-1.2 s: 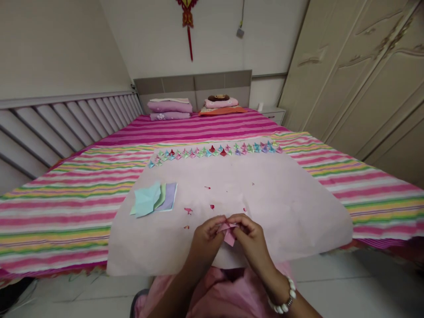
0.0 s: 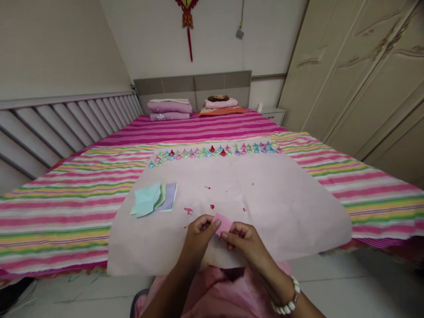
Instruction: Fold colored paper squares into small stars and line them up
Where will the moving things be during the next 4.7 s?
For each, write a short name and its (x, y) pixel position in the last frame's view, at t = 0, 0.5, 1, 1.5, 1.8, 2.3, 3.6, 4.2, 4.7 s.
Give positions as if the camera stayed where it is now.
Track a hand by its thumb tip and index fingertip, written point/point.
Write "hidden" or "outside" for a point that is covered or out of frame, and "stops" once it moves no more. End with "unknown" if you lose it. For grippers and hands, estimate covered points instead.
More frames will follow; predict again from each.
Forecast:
left hand: (221, 221)/(220, 226) (221, 224)/(214, 206) (220, 228)/(214, 223) (222, 226)/(224, 220) (218, 231)/(223, 225) (225, 232)/(225, 233) (223, 231)/(223, 224) (221, 231)/(223, 229) (221, 231)/(224, 231)
right hand: (220, 234)/(226, 240) (222, 234)/(230, 236) (223, 233)/(224, 212) (221, 235)/(220, 214) (221, 234)/(221, 212) (222, 234)/(221, 224) (226, 227)/(229, 219) (225, 230)/(226, 219) (224, 232)/(226, 227)

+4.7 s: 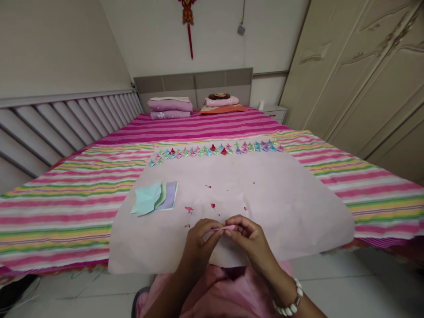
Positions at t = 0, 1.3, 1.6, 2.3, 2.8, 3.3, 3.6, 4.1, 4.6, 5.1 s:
left hand: (222, 230)/(225, 230) (218, 227)/(219, 231) (225, 234)/(221, 217) (222, 232)/(223, 236) (225, 230)/(226, 226) (224, 232)/(229, 223) (222, 231)/(223, 222) (224, 238)/(229, 236) (224, 230)/(221, 221) (225, 227)/(222, 236)
right hand: (225, 232)/(227, 226) (234, 225)/(234, 231) (232, 225)/(232, 230) (231, 226)/(232, 234) (224, 227)/(226, 230) (229, 228)/(222, 225) (230, 229)/(223, 227) (227, 227)/(225, 233) (224, 228)/(224, 233) (218, 237)/(222, 249)

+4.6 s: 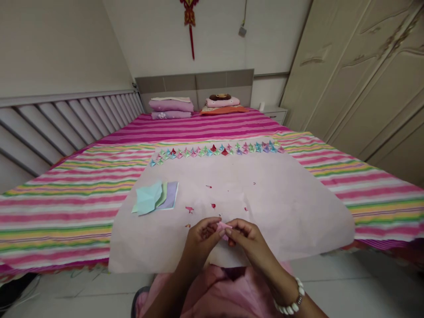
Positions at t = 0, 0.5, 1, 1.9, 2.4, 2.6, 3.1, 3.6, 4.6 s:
left hand: (224, 230)/(222, 221) (225, 227)/(222, 236) (223, 228)/(220, 224) (224, 236)/(217, 233) (226, 236)/(221, 236) (225, 234)/(222, 235) (227, 237)/(219, 239) (228, 236)/(217, 231) (227, 231)/(226, 234)
right hand: (225, 228)/(224, 233) (219, 237)/(222, 249) (222, 234)/(225, 247) (225, 235)/(226, 228) (225, 235)/(225, 233) (227, 235)/(226, 233) (231, 235)/(231, 237) (228, 231)/(230, 218) (230, 224)/(233, 209)

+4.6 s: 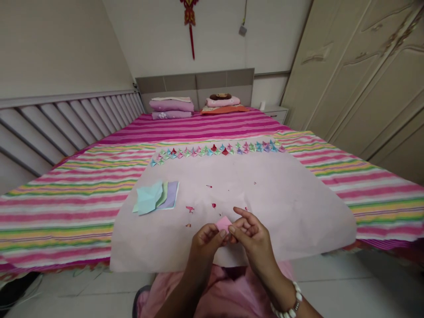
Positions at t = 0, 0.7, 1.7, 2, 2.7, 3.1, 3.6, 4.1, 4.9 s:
pink origami paper star: (223, 224) (225, 232) (226, 237) (226, 235) (227, 230) (225, 230) (224, 230) (223, 226) (227, 203)
left hand: (227, 230)/(226, 234) (220, 226)/(224, 228) (224, 234)/(225, 233) (223, 232)/(224, 234) (226, 233)/(218, 234) (229, 235)/(226, 229) (225, 231)/(221, 234) (220, 219)/(220, 231) (225, 205)/(230, 203)
right hand: (230, 224)/(233, 208) (227, 234)/(229, 234) (229, 233)/(231, 232) (231, 235)/(232, 235) (225, 234)/(228, 231) (227, 231)/(229, 233) (227, 230)/(228, 231) (228, 221)/(227, 224) (231, 198)/(230, 203)

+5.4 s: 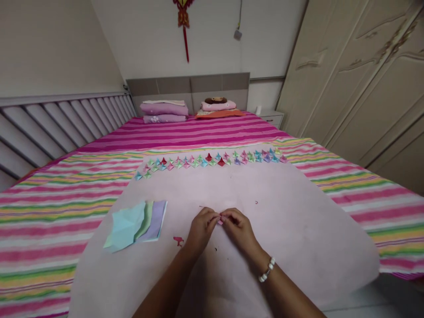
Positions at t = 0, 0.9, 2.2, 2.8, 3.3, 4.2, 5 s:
pink origami paper star: (220, 220) (219, 221) (221, 219) (222, 219) (204, 201) (156, 174) (155, 175)
left hand: (219, 217)/(225, 217) (216, 219)/(221, 221) (213, 220)/(220, 217) (217, 223)/(222, 218) (200, 208)/(203, 210) (155, 177)/(152, 179) (137, 169)/(137, 174)

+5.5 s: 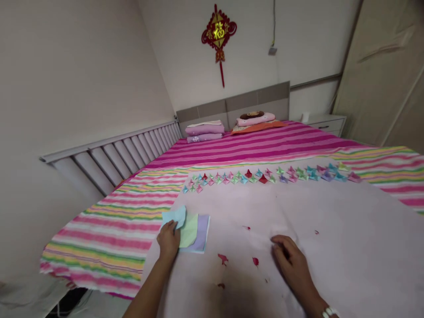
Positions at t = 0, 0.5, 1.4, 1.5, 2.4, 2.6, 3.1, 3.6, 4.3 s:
light blue paper square: (175, 217) (221, 246) (291, 315) outside outside outside outside outside (264, 314)
left hand: (179, 227)/(179, 222) (207, 264)/(221, 243) (225, 278)/(223, 255) (224, 274)/(225, 257) (254, 303)/(264, 300) (257, 313)/(268, 316) outside/(263, 317) (261, 300)/(259, 289) (262, 296)/(265, 297)
right hand: (275, 245)/(272, 242) (271, 243)/(271, 249) (310, 304)/(301, 301) (309, 305)/(300, 302) outside/(287, 317) outside/(289, 317) outside outside/(296, 288) outside/(293, 310)

